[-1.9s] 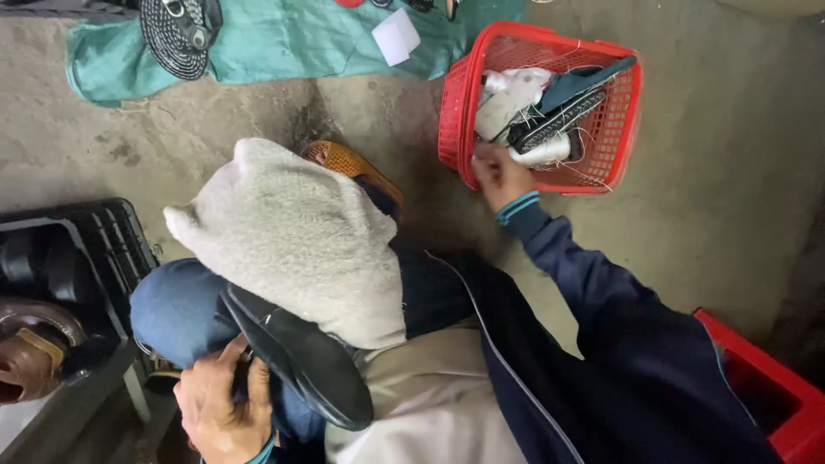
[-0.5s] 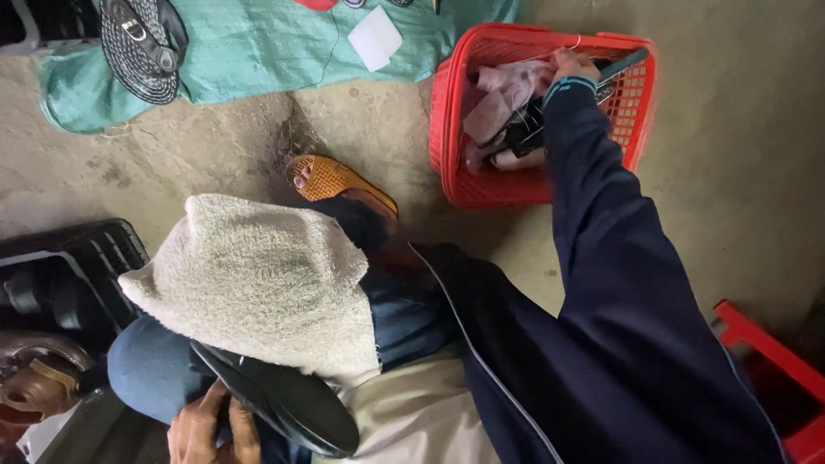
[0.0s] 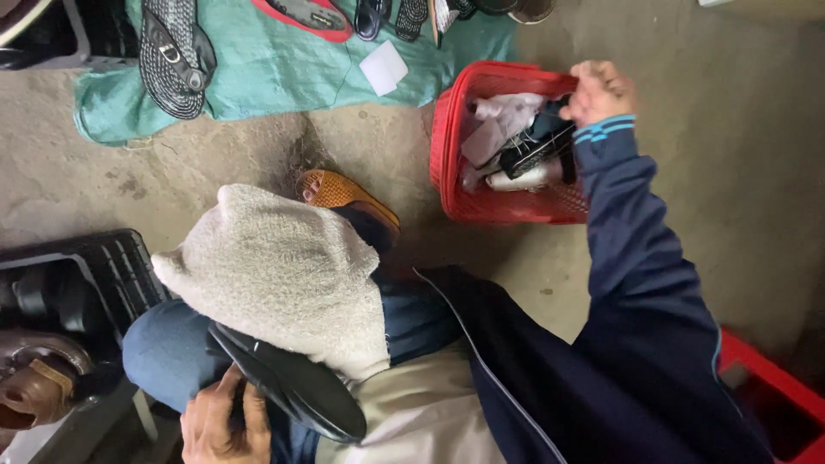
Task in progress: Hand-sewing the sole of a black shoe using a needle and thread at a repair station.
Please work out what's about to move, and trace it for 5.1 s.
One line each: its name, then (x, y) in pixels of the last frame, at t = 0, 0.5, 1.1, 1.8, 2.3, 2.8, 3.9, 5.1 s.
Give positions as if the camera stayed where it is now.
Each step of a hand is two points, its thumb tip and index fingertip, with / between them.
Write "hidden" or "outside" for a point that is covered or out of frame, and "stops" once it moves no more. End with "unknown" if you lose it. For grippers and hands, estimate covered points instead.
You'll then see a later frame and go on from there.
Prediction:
wooden-handled sewing awl: (237, 406) (227, 427) outside outside outside outside hidden (221, 406)
white sewing thread: (554, 103) (508, 149) (314, 339) (389, 273) (491, 258) (217, 370) outside (241, 408)
left hand: (252, 379)/(243, 368) (234, 402)/(234, 378) (308, 362)/(336, 326) (354, 339)/(381, 324) (406, 361)/(438, 351) (304, 423)/(211, 381) outside (230, 404)/(221, 405)
right hand: (582, 60)/(577, 70) outside/(670, 2) (332, 378)/(322, 375) (458, 206)/(416, 197) (624, 9)/outside (329, 362)/(334, 356) outside (266, 365)/(245, 361)

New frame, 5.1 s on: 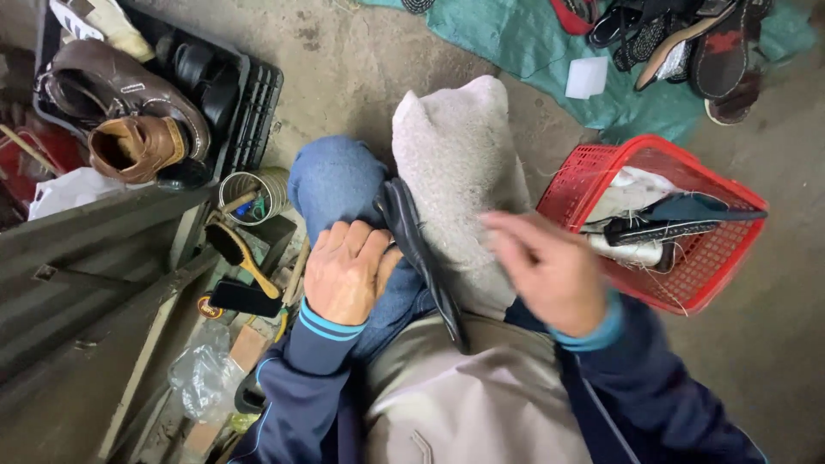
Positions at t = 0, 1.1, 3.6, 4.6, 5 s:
black flat shoe with buckle: (423, 262) (421, 267) (419, 234) stops
white sewing thread: (496, 245) hidden (346, 241) (493, 183) (384, 231)
left hand: (403, 247)/(386, 244) (399, 242)/(383, 246) (165, 411)/(163, 395) (402, 245)/(392, 227) (381, 249)/(375, 246)
right hand: (491, 230)/(481, 215) (456, 240)/(403, 210) (521, 237)/(521, 244) (714, 176)/(779, 115) (435, 203)/(427, 179)

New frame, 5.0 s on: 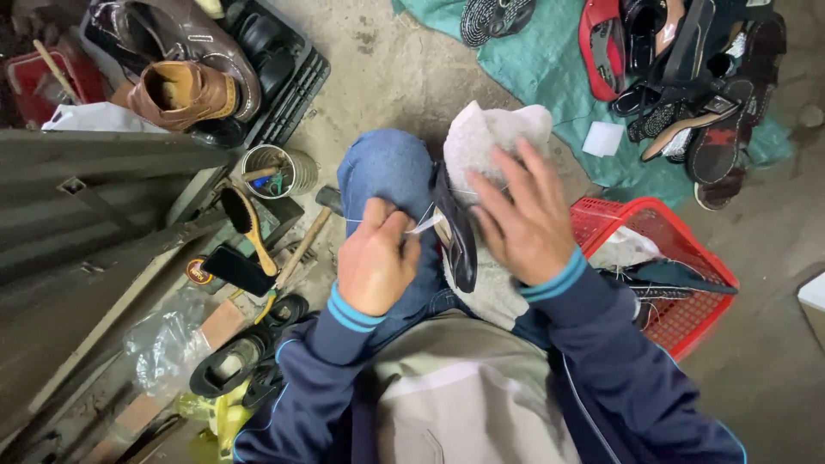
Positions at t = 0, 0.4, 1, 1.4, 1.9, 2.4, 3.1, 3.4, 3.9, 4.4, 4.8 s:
black flat shoe with buckle: (455, 228) (455, 228) (456, 232) (450, 238) (529, 221) (543, 217) (538, 208) (546, 203) stops
wooden-handled sewing awl: (415, 231) (268, 281) (565, 394) (401, 344) (187, 279) (444, 206) (463, 163) (462, 203) (472, 205) stops
white sewing thread: (419, 222) (365, 228) (517, 277) (466, 240) (359, 207) (453, 194) (375, 184) (443, 180) stops
left hand: (413, 237)/(408, 234) (296, 279)/(306, 266) (559, 377)/(602, 347) (360, 373)/(381, 349) (216, 293)/(198, 283) (456, 220)/(449, 203) (478, 178)/(464, 160) (452, 216)/(468, 196) (457, 222)/(478, 207) stops
right hand: (477, 204)/(476, 179) (467, 200)/(478, 198) (469, 202)/(487, 207) (518, 275)/(505, 249) (572, 227)/(562, 186) (600, 229)/(580, 188) (564, 228)/(576, 183) (567, 215)/(576, 177) (571, 212)/(579, 172) (568, 215)/(578, 175) (563, 218)/(572, 179)

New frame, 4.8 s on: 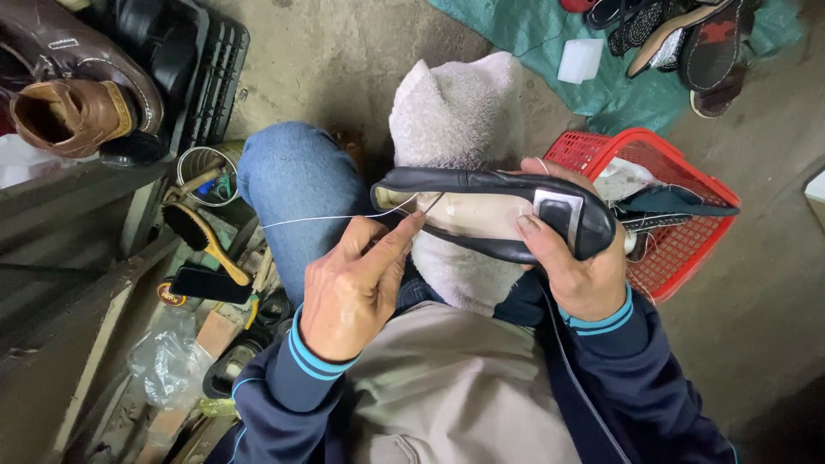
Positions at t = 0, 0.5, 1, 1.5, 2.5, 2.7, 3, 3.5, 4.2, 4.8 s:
black flat shoe with buckle: (492, 214) (465, 230) (411, 273) (415, 270) (400, 266) (404, 268) (383, 282) (379, 279) (381, 270) (363, 284)
wooden-handled sewing awl: (415, 222) (406, 222) hidden hidden hidden hidden hidden hidden hidden (294, 270)
white sewing thread: (361, 217) (361, 217) (361, 217) (361, 217) (361, 217) (361, 217) (448, 211) (413, 235) (406, 218) (389, 234)
left hand: (400, 245)/(423, 222) (379, 257)/(408, 220) (350, 272)/(364, 244) (351, 255)/(375, 236) (356, 246)/(364, 235) (363, 243)/(372, 228) (353, 244)/(352, 243) (356, 239)/(350, 244) (356, 228)/(353, 244) (321, 265)/(287, 284)
right hand: (520, 223)/(527, 170) (474, 265)/(486, 214) (445, 303)/(405, 261) (437, 300)/(409, 260) (414, 291)/(398, 254) (424, 299)/(396, 257) (488, 284)/(482, 243) (432, 267)/(436, 272) (425, 231)/(404, 205) (410, 237)/(390, 227)

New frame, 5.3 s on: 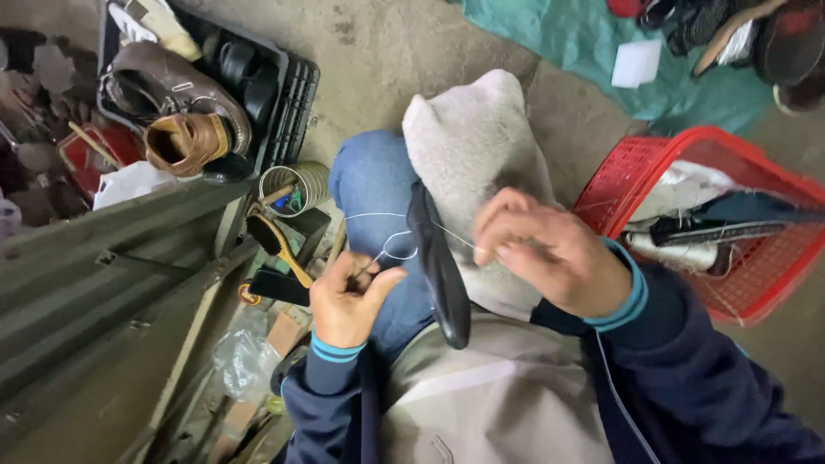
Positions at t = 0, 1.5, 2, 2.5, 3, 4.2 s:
black flat shoe with buckle: (438, 264) (457, 232) (487, 222) (475, 213) (489, 208) (484, 229)
wooden-handled sewing awl: (365, 269) (390, 259) (437, 229) (179, 419) hidden (425, 238)
white sewing thread: (451, 233) (398, 239) (432, 218) (321, 290) (339, 265) (582, 194)
left hand: (400, 271)/(373, 274) (397, 257)/(408, 257) (451, 213)/(446, 209) (58, 442)/(106, 436) (142, 366)/(117, 362) (440, 232)/(451, 228)
right hand: (501, 248)/(484, 266) (488, 261)/(493, 256) (535, 242)/(533, 255) (518, 232)/(520, 229) (540, 221)/(552, 239) outside

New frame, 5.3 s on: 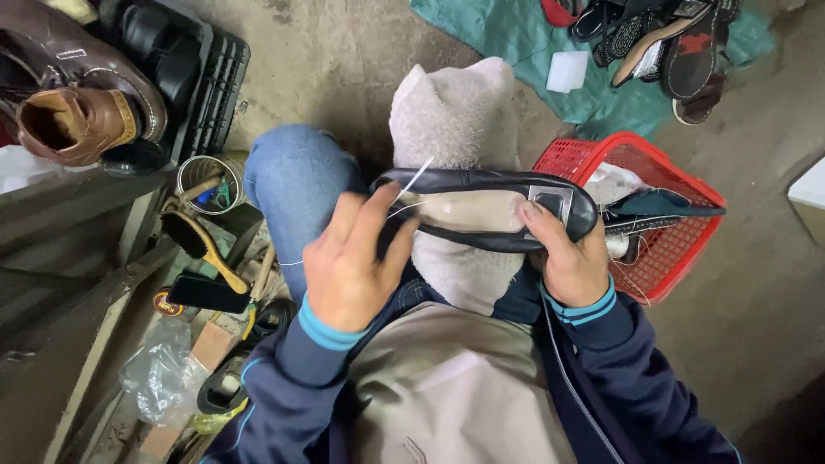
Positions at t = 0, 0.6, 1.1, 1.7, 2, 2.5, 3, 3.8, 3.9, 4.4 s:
black flat shoe with buckle: (483, 210) (487, 204) (485, 206) (486, 206) (441, 231) (431, 264) (438, 262) (431, 264) (429, 264) (416, 263)
wooden-handled sewing awl: (398, 196) (385, 170) (433, 210) (432, 212) (404, 225) (361, 244) hidden hidden hidden (363, 241)
left hand: (410, 222)/(399, 191) (422, 204)/(389, 155) (410, 246)/(428, 208) (406, 248)/(427, 208) (372, 262)/(403, 224) (359, 266)/(379, 244) (372, 256)/(394, 233) (373, 247)/(396, 231) (378, 249)/(401, 229) (365, 251)/(371, 240)
right hand: (523, 201)/(530, 206) (521, 204)/(515, 203) (521, 205)/(517, 207) (521, 208)/(516, 211) (452, 282)/(467, 223) (438, 289)/(422, 260) (448, 291)/(430, 259) (438, 288)/(425, 260) (438, 290)/(423, 260) (418, 301)/(403, 267)

